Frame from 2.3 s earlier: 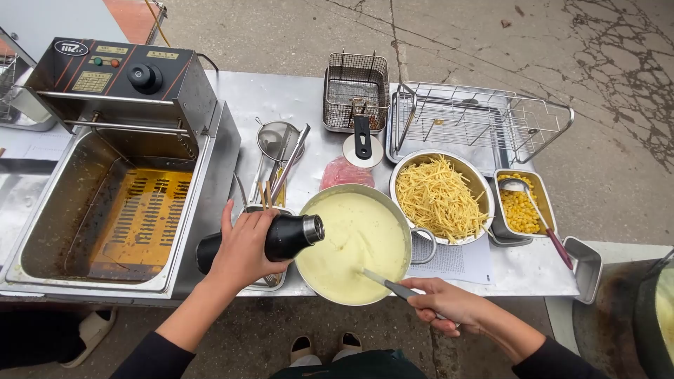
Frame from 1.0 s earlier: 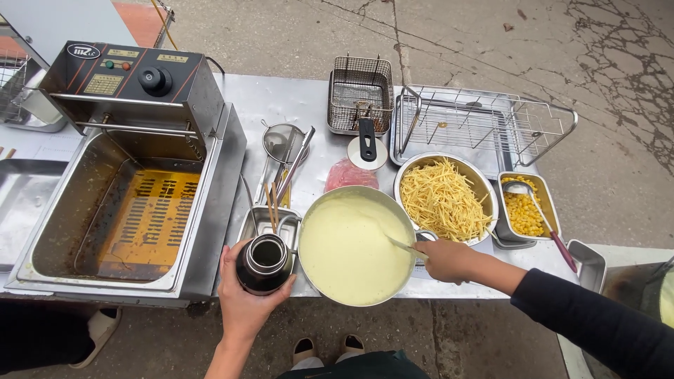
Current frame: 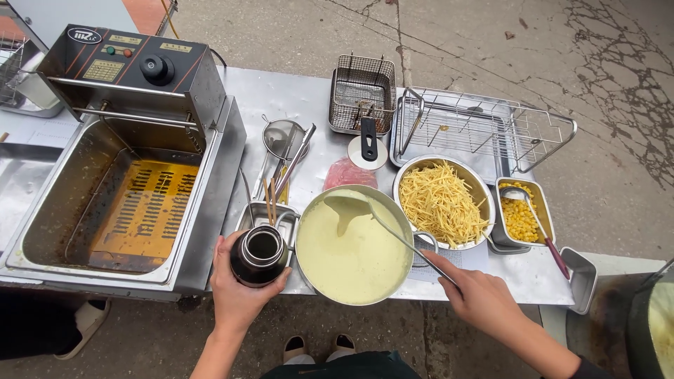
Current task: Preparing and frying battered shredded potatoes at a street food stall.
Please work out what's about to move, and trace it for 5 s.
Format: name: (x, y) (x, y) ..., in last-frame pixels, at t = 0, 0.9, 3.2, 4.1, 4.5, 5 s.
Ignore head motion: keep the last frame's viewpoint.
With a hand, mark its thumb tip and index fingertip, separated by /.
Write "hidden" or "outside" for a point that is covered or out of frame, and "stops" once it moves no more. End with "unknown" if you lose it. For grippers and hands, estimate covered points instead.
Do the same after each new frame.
large metal ladle with grey handle: (395, 234) (393, 244) (379, 250) (383, 286) (374, 286) (378, 287)
right hand: (444, 282)/(427, 252) (442, 294)/(428, 265) (409, 280)/(410, 255) (425, 336)/(415, 314) (417, 331)/(398, 320) (416, 336)/(398, 324)

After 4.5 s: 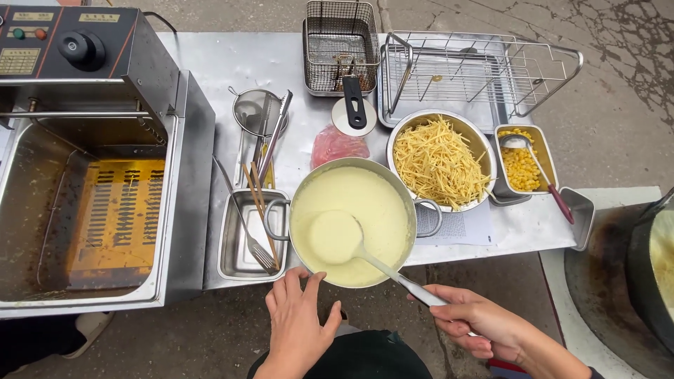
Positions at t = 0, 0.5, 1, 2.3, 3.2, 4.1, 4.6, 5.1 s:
large metal ladle with grey handle: (381, 267) (385, 267) (386, 264) (401, 244) (386, 209) (395, 207) (376, 240) (412, 248)
left hand: (338, 302)/(323, 276) (351, 290)/(332, 259) (351, 285)/(334, 255) (430, 358)/(447, 337) (276, 199)/(277, 185) stops
right hand: (431, 309)/(410, 299) (430, 313)/(410, 302) (431, 314)/(412, 300) (447, 289)/(429, 274) (450, 251)/(415, 213) (442, 237)/(428, 218) (402, 248)/(396, 246) (433, 261)/(434, 260)

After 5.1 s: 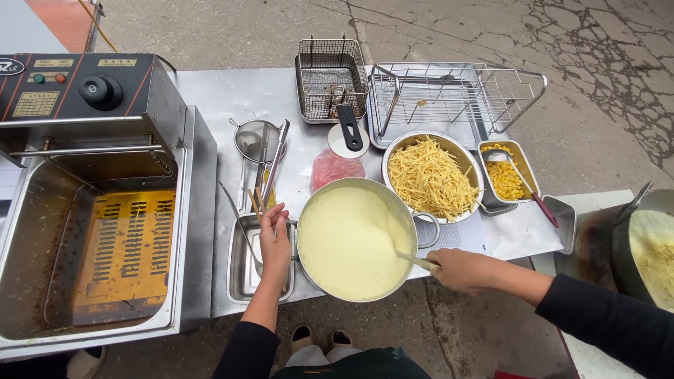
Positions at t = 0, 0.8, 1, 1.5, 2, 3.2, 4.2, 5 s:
large metal ladle with grey handle: (412, 259) (379, 214) (363, 230) (363, 234) (400, 268) (376, 232) (412, 240) (404, 252)
right hand: (433, 270)/(434, 269) (409, 232)/(403, 222) (417, 265)/(393, 241) (427, 252)/(388, 234) (420, 276)/(419, 279) (417, 254)/(408, 237) (456, 292)/(447, 267) (457, 290)/(443, 273)

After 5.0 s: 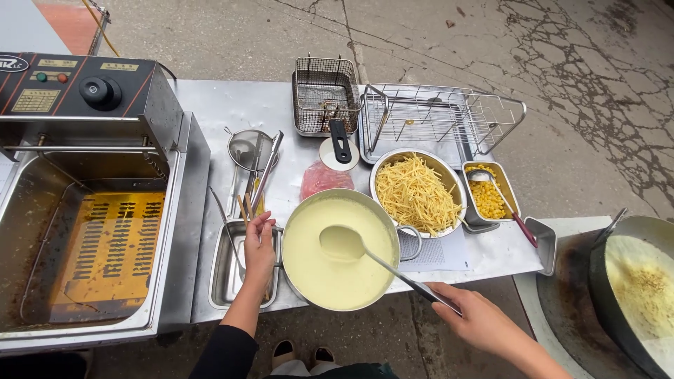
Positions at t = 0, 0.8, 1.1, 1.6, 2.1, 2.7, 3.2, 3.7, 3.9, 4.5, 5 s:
large metal ladle with grey handle: (385, 265) (388, 255) (388, 257) (412, 295) outside outside outside outside outside outside outside
two-handled metal pot of batter: (340, 249) (338, 252) (337, 254) (332, 310) outside outside outside outside outside outside outside
left hand: (266, 226)/(269, 216) (257, 241)/(269, 248) (249, 244)/(263, 255) (183, 331)/(210, 343) outside outside outside outside outside outside outside
right hand: (435, 304)/(422, 287) (411, 242)/(415, 231) (411, 244)/(408, 235) (439, 269)/(450, 258) outside outside outside outside outside outside outside

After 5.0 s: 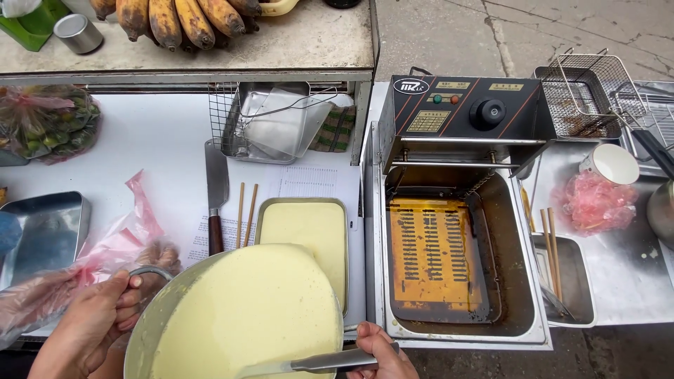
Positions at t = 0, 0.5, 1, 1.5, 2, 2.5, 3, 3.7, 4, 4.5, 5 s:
large metal ladle with grey handle: (314, 362) (323, 348) (336, 313) (394, 214) (383, 163) (377, 160) (376, 150) (375, 167) (371, 173) (357, 199) (347, 203)
two-handled metal pot of batter: (235, 328) (245, 326) (278, 323) (341, 284) (366, 245) (363, 233) (354, 227) (355, 239) (349, 246) (332, 268) (325, 273)
left hand: (125, 271)/(140, 289) (135, 268)/(147, 285) (139, 303)/(154, 313) (217, 373)/(227, 362) (386, 375)/(375, 351) (371, 352)/(369, 339) (360, 338)/(366, 330) (344, 342)/(359, 337) (329, 347)/(349, 343) (309, 360)/(337, 356) (307, 363)/(339, 359)
right hand: (359, 337)/(358, 331) (370, 319)/(368, 313) (394, 266)/(390, 257) (417, 148)/(416, 138) (382, 90)/(378, 81) (363, 93)/(358, 84) (363, 89)/(358, 82) (360, 103)/(355, 95) (354, 112)/(348, 106) (345, 141)/(339, 136) (354, 145)/(349, 141)

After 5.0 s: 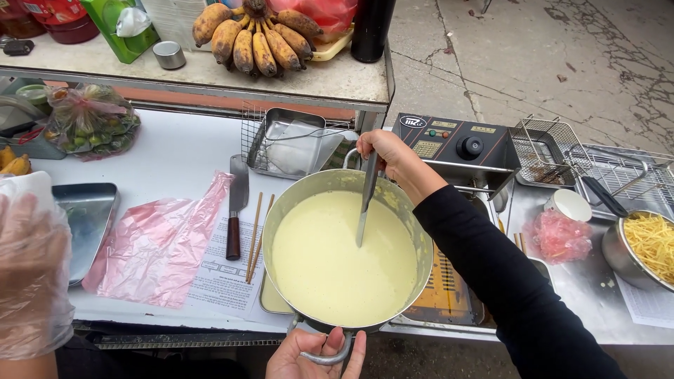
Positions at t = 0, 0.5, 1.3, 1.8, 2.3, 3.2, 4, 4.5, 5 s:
large metal ladle with grey handle: (365, 202) (375, 203) (379, 200) (373, 200) (373, 198) (383, 200) (382, 204) (403, 201) (619, 238)
two-handled metal pot of batter: (348, 249) (356, 251) (359, 247) (352, 246) (351, 248) (362, 246) (357, 249) (361, 242) (515, 242)
left hand: (333, 311)/(356, 317) (329, 320)/(355, 327) (329, 320)/(362, 326) (323, 325)/(361, 331) (261, 297)/(251, 274) (331, 316)/(336, 314) (296, 222)/(304, 229) (253, 179)/(253, 139) (409, 306)/(390, 303)
right hand: (376, 157)/(372, 154) (370, 160)/(365, 156) (371, 156)/(367, 153) (368, 154)/(364, 152) (376, 152)/(372, 149) (395, 159)/(389, 157) (388, 156)/(380, 152) (422, 152)/(420, 148) (673, 200)/(669, 194)

